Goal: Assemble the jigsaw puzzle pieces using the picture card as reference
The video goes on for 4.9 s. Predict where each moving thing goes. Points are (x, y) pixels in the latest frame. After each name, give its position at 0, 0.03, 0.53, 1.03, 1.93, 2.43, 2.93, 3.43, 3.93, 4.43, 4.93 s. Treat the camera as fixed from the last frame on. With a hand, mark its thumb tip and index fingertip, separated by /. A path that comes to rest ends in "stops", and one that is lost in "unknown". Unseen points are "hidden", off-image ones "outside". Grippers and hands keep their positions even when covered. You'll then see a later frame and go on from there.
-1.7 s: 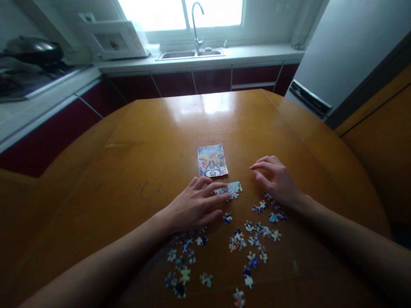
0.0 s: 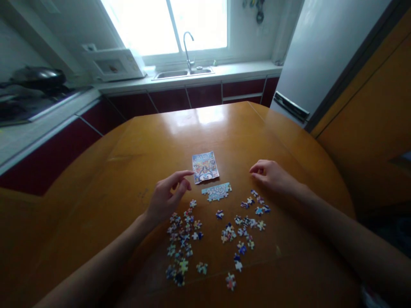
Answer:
left hand: (187, 181)/(193, 174) (186, 181)/(191, 176) (172, 198)/(178, 194) (173, 203)/(175, 202) (185, 206)/(192, 202) (183, 202)/(190, 200) (183, 200)/(187, 199) (185, 206)/(195, 204) (187, 206)/(193, 204) (187, 207)/(190, 205) (182, 203)/(189, 200)
right hand: (253, 174)/(251, 176) (253, 176)/(251, 178) (259, 197)/(265, 198) unknown

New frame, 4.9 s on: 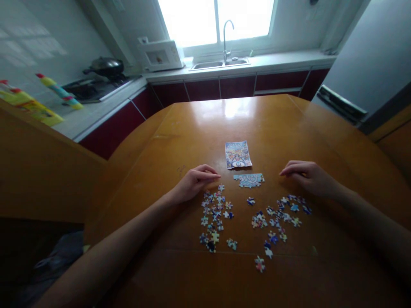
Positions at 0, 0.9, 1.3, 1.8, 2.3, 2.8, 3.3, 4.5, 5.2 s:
left hand: (216, 181)/(222, 180) (208, 191)/(211, 190) (208, 196)/(211, 199) (208, 190)/(210, 191) (212, 198)/(217, 199) (210, 199)/(217, 201) (209, 214)/(218, 207) (206, 220)/(210, 217) (233, 210)/(231, 208)
right hand: (289, 174)/(283, 178) (288, 176)/(283, 178) (288, 175)/(282, 178) (287, 175)/(282, 178) (288, 175)/(282, 178) (288, 175)/(282, 178) (287, 175)/(282, 178) (287, 175)/(282, 178) (272, 189)/(266, 185)

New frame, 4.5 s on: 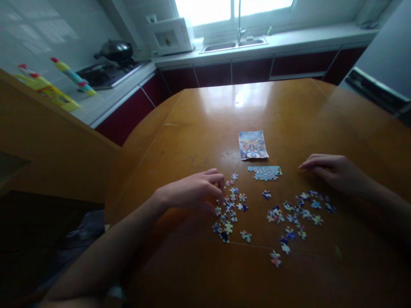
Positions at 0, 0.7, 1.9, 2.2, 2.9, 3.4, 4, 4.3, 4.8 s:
pale blue-green puzzle piece: hidden (246, 202) (275, 172) (276, 173) (275, 174) (275, 174) (276, 174) stops
left hand: (219, 210)/(223, 208) (248, 203)/(246, 201) (266, 185)/(274, 177) (266, 185)/(273, 178) (266, 183)/(274, 178) (267, 183)/(274, 178) (267, 183)/(274, 177) (270, 188)/(279, 178) (270, 188)/(280, 177)
right hand: (308, 169)/(300, 172) (292, 183)/(286, 178) (283, 174)/(282, 173) (283, 175)/(282, 177) (283, 180)/(280, 180) (283, 182)/(277, 179) (284, 178)/(281, 179) (284, 177)/(282, 180) (287, 167)/(285, 175)

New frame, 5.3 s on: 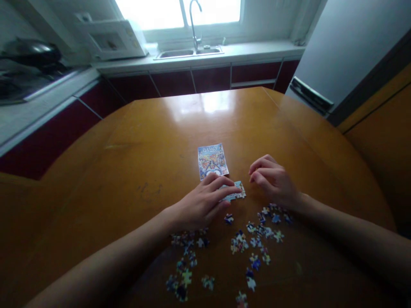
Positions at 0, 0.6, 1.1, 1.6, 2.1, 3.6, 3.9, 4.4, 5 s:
left hand: (230, 203)/(243, 193) (211, 198)/(213, 194) (223, 203)/(225, 195) (199, 199)/(201, 191) (181, 226)/(184, 215) (180, 216)/(182, 217) (191, 227)/(195, 229) (186, 218)/(191, 215) (188, 218)/(195, 215)
right hand: (254, 174)/(253, 186) (260, 169)/(256, 168) (246, 196)/(235, 174) (268, 167)/(263, 166) (286, 213)/(281, 215) (259, 223)/(261, 231) (258, 228)/(261, 236) (255, 200)/(254, 207) (256, 192)/(251, 194)

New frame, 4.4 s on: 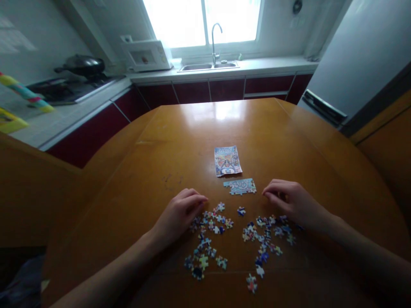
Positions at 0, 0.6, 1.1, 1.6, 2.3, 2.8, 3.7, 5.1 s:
left hand: (204, 204)/(208, 203) (205, 205)/(211, 204) (205, 205)/(211, 204) (203, 205)/(209, 203) (205, 207)/(208, 207) (201, 204)/(204, 204) (208, 214)/(214, 212) (203, 209)/(203, 210)
right hand: (266, 194)/(265, 201) (267, 188)/(262, 190) (269, 187)/(264, 189) (269, 186)/(264, 188) (269, 185)/(266, 188) (272, 181)/(268, 182) stops

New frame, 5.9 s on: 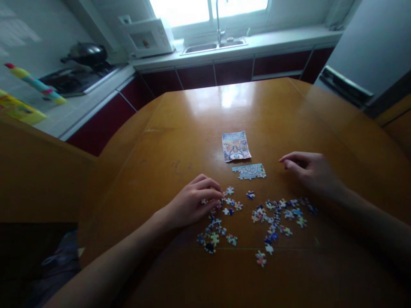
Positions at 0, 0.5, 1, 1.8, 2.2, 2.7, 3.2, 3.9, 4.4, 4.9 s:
dark and white patterned puzzle piece: hidden hidden hidden (268, 205) (266, 191) (264, 192) (264, 196) stops
left hand: (219, 203)/(226, 202) (226, 225)/(240, 207) (225, 206)/(235, 201) (225, 207)/(233, 206) (226, 207)/(232, 206) (226, 205)/(233, 205) (227, 204)/(233, 205) (222, 198)/(228, 198) (225, 201)/(236, 196) (225, 201)/(237, 196)
right hand: (285, 163)/(280, 164) (283, 164)/(278, 166) (274, 196)/(273, 198) (273, 207)/(272, 209) (271, 193)/(270, 195) (269, 193)/(267, 195) (270, 197)/(266, 199) (286, 176)/(284, 178) (291, 191)/(292, 193) (291, 189)/(291, 192)

